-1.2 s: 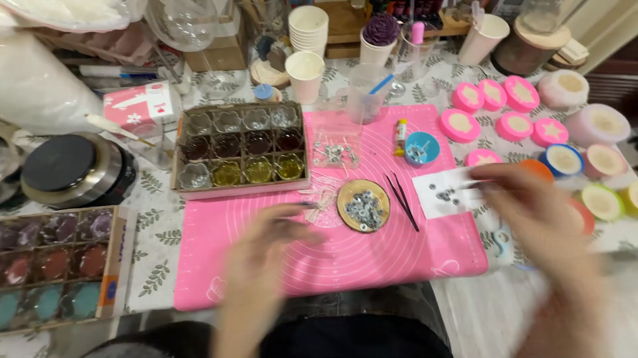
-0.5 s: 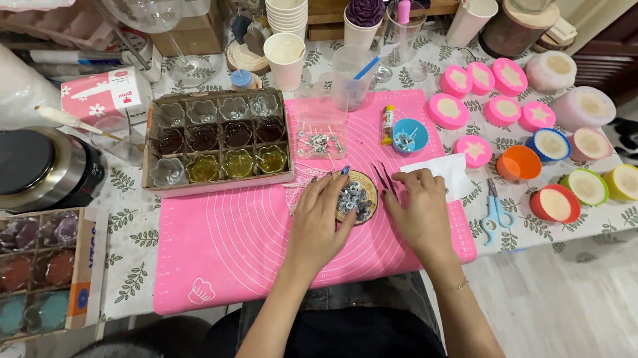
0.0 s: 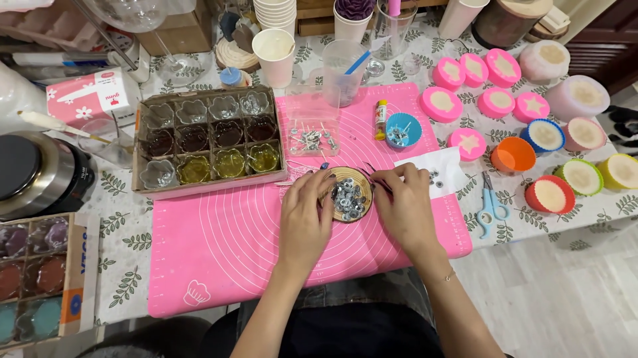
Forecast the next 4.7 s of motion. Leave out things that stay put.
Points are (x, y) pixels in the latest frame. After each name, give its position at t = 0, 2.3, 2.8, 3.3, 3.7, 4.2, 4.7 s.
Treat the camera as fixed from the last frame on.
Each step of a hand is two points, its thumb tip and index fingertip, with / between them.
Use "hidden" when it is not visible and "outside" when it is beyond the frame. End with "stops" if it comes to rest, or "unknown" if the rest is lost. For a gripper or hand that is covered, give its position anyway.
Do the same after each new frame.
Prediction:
black tweezers: (377, 179) (377, 179) (377, 179) (377, 179) (377, 179) (385, 172) (389, 172)
left hand: (329, 195)/(325, 171) (339, 189)/(332, 167) (349, 190)/(343, 168) (335, 190)/(327, 168) (339, 195)/(333, 167) (343, 189)/(336, 164) (353, 187)/(349, 162)

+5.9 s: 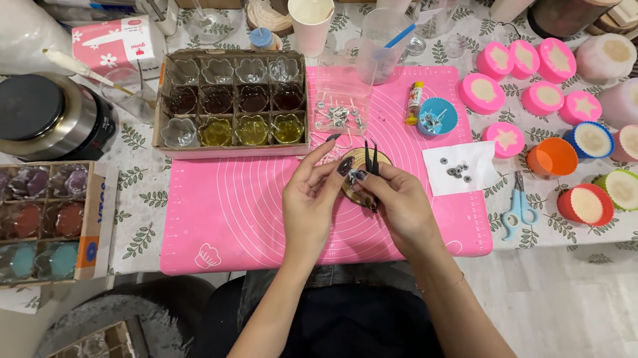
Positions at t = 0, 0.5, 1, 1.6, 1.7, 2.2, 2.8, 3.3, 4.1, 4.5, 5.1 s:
black tweezers: (372, 169) (376, 175) (383, 180) (379, 180) (379, 197) (355, 188) (345, 199) (349, 203) (344, 210) (405, 186) (399, 186)
small metal wick tab: (357, 176) (360, 182) (371, 185) (355, 178) (353, 180) (340, 175) (339, 184) (341, 182) (331, 179) hidden hidden
left hand: (344, 170)/(334, 141) (351, 196)/(352, 172) (357, 198)/(358, 176) (324, 180)/(342, 171) (324, 179)/(345, 173) (332, 184)/(346, 173) (334, 176)/(353, 158) (333, 182)/(339, 165) (320, 182)/(324, 170) (329, 208)/(328, 192) (361, 182)/(357, 159)
right hand: (365, 176)/(355, 170) (374, 181)/(360, 179) (378, 186)/(365, 183) (382, 192)/(365, 183) (378, 197)/(371, 183) (365, 201)/(363, 185) (351, 207)/(339, 206) (356, 201)/(342, 209) (349, 209)/(336, 218) (407, 197)/(397, 192) (403, 196)/(393, 193)

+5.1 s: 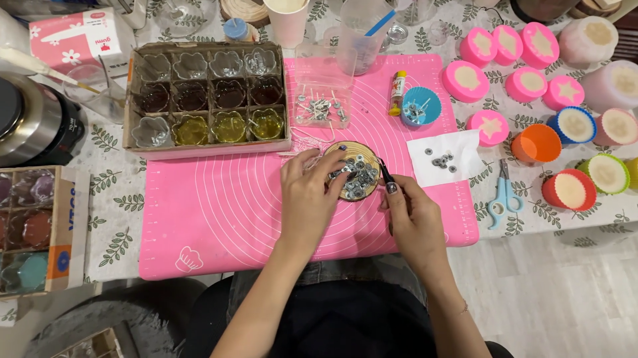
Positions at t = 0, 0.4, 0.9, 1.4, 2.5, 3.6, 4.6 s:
black tweezers: (387, 177) (383, 177) (359, 176) (374, 175) (365, 183) (382, 183) (370, 181)
small metal wick tab: hidden hidden (334, 160) (345, 152) (348, 161) hidden hidden
left hand: (347, 174)/(342, 151) (337, 169)/(334, 151) (326, 167)/(339, 165) (329, 164)/(338, 155) (333, 162)/(337, 153) (338, 158)/(343, 152) (337, 169)/(350, 164)
right hand: (390, 187)/(380, 184) (386, 187)/(378, 180) (369, 186)/(366, 168) (373, 181)/(370, 167) (366, 189)/(364, 160) (387, 192)/(372, 167) (377, 191)/(374, 176)

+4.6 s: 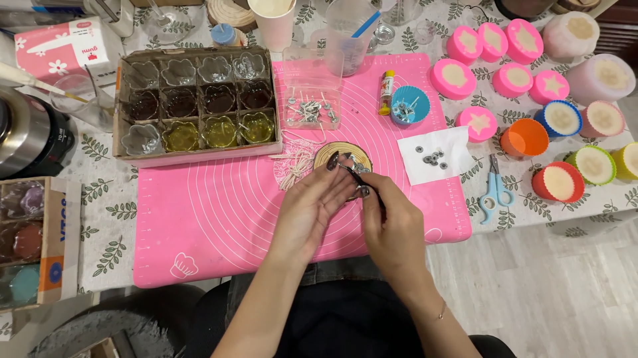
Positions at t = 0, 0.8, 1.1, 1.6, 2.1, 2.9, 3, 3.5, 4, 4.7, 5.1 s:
black tweezers: (360, 181) (356, 210) (357, 211) (375, 193) (383, 185) (387, 184) (385, 183) (374, 178) (347, 177) (337, 177) (349, 184)
small metal wick tab: (345, 165) (345, 182) (343, 182) (298, 195) (305, 195) hidden hidden hidden hidden hidden hidden
small metal wick tab: hidden hidden hidden hidden hidden hidden hidden (321, 157) (325, 161) (321, 165) (335, 163)
left hand: (328, 171)/(340, 165) (338, 176)/(338, 163) (334, 177)/(344, 164) (297, 200)/(294, 190) (294, 190)/(291, 174) (325, 177)/(327, 159) (324, 177)/(325, 163) (323, 169)/(314, 153) (315, 163)/(325, 156) (312, 162)/(300, 148) (324, 172)/(305, 136)
right hand: (367, 191)/(364, 176) (358, 199)/(348, 191) (359, 196)/(347, 191) (378, 193)/(366, 187) (388, 189)/(377, 183) (393, 189)/(383, 178) (390, 188)/(380, 178) (378, 186)/(370, 173) (355, 187)/(352, 171) (350, 189)/(347, 173) (357, 191)/(347, 176)

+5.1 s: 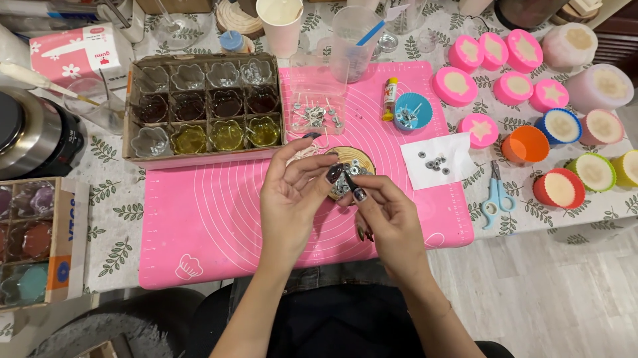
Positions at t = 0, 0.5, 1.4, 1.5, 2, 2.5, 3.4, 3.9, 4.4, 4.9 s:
black tweezers: (355, 189) (363, 185) (359, 215) (360, 214) (361, 213) (382, 202) (468, 169) (393, 187) (405, 182) (401, 184)
small metal wick tab: hidden hidden (341, 204) (341, 204) (344, 202) (382, 187) (447, 161) hidden hidden hidden
left hand: (331, 177)/(313, 141) (314, 169)/(304, 148) (338, 215)/(328, 185) (338, 215)/(328, 185) (337, 215)/(327, 185) (325, 211)/(316, 180) (325, 204)/(311, 170) (353, 196)/(340, 150) (354, 170)/(352, 140) (359, 175)/(363, 153)
right hand: (363, 196)/(353, 182) (368, 193)/(361, 179) (364, 220)/(363, 209) (364, 221)/(363, 210) (364, 216)/(364, 208) (390, 207)/(386, 194) (468, 173)/(469, 163) (387, 191)/(388, 179) (403, 186)/(402, 175) (399, 185)/(397, 175)

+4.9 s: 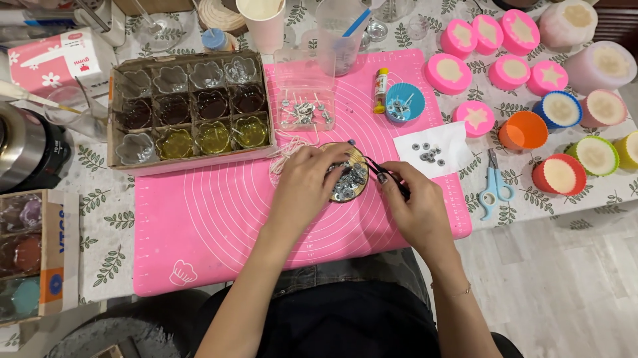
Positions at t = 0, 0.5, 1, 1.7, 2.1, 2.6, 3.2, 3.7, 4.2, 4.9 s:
black tweezers: (388, 176) (387, 177) (363, 183) (357, 198) (347, 187) (342, 204) (365, 189) (363, 191) (359, 186) (343, 178)
small metal wick tab: hidden (339, 161) (337, 165) (338, 163) (337, 167) (330, 176) (295, 195) hidden hidden hidden
left hand: (343, 169)/(346, 146) (332, 159)/(332, 139) (327, 164)/(325, 148) (330, 173)/(313, 141) (327, 168)/(314, 143) (326, 163)/(317, 128) (279, 200)/(275, 188) (318, 181)/(318, 161) (313, 174)/(313, 158) (314, 170)/(316, 160)
right hand: (385, 178)/(384, 167) (385, 179)/(383, 168) (363, 184)/(365, 177) (360, 187)/(349, 187) (351, 190)/(345, 184) (343, 193)/(332, 194) (366, 194)/(359, 191) (367, 196)/(362, 191) (365, 194)/(360, 189) (348, 187)/(350, 177)

